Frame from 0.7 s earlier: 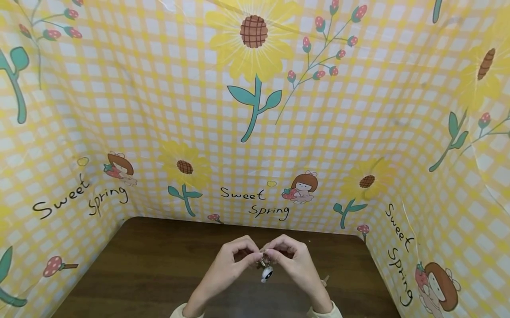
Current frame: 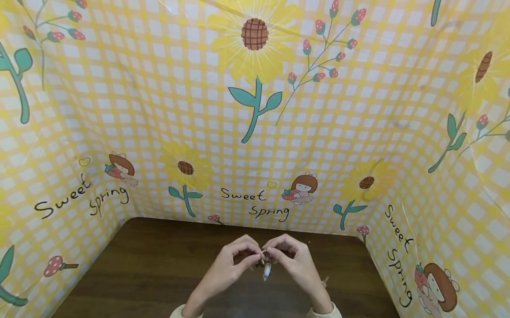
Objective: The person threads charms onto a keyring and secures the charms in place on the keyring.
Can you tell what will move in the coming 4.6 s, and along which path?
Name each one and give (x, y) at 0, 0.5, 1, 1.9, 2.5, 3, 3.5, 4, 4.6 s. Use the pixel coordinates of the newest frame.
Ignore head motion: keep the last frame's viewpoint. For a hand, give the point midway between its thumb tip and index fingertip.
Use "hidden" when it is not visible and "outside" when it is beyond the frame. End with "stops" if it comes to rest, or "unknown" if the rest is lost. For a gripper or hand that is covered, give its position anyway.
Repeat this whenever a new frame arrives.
right hand: (260, 248) (261, 245) (260, 246) (258, 250) (258, 249) (258, 248) (256, 251) (255, 252) (252, 256)

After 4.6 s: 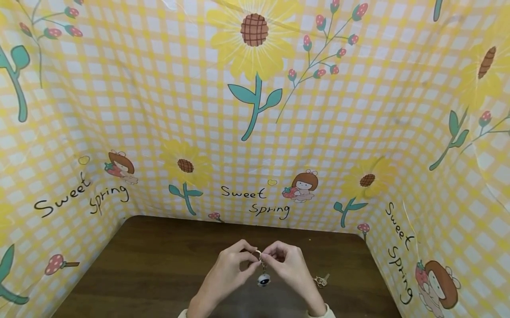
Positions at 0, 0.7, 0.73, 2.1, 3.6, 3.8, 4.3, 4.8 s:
left hand: (251, 262) (252, 260) (252, 260) (252, 250) stops

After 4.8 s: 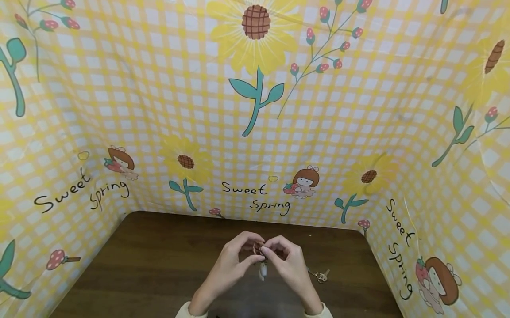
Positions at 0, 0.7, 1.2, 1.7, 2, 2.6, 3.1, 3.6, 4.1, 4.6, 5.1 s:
keyring with white astronaut charm: (261, 262) (261, 263) (263, 261) (264, 260) (261, 252) (261, 248) (261, 248) (259, 238) stops
left hand: (256, 248) (256, 249) (256, 244) (256, 252) (253, 247) (252, 242) (252, 236) (252, 236) (248, 232) (253, 238) (251, 237)
right hand: (254, 246) (255, 244) (254, 242) (259, 244) (258, 244) (260, 239) (261, 237) (265, 235) (266, 233) (264, 234) (261, 236)

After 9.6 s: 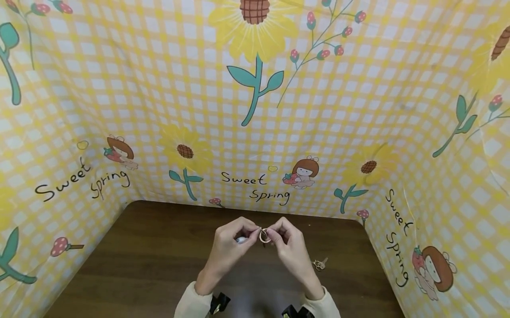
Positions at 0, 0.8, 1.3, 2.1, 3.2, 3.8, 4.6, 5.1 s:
keyring with white astronaut charm: (257, 236) (277, 233) (300, 249) (322, 263) (333, 285) (329, 285) stops
left hand: (250, 231) (253, 232) (230, 232) (197, 229) (188, 240) (186, 242) stops
right hand: (258, 231) (272, 220) (297, 234) (316, 251) (342, 275) (305, 258) (311, 259) (314, 259)

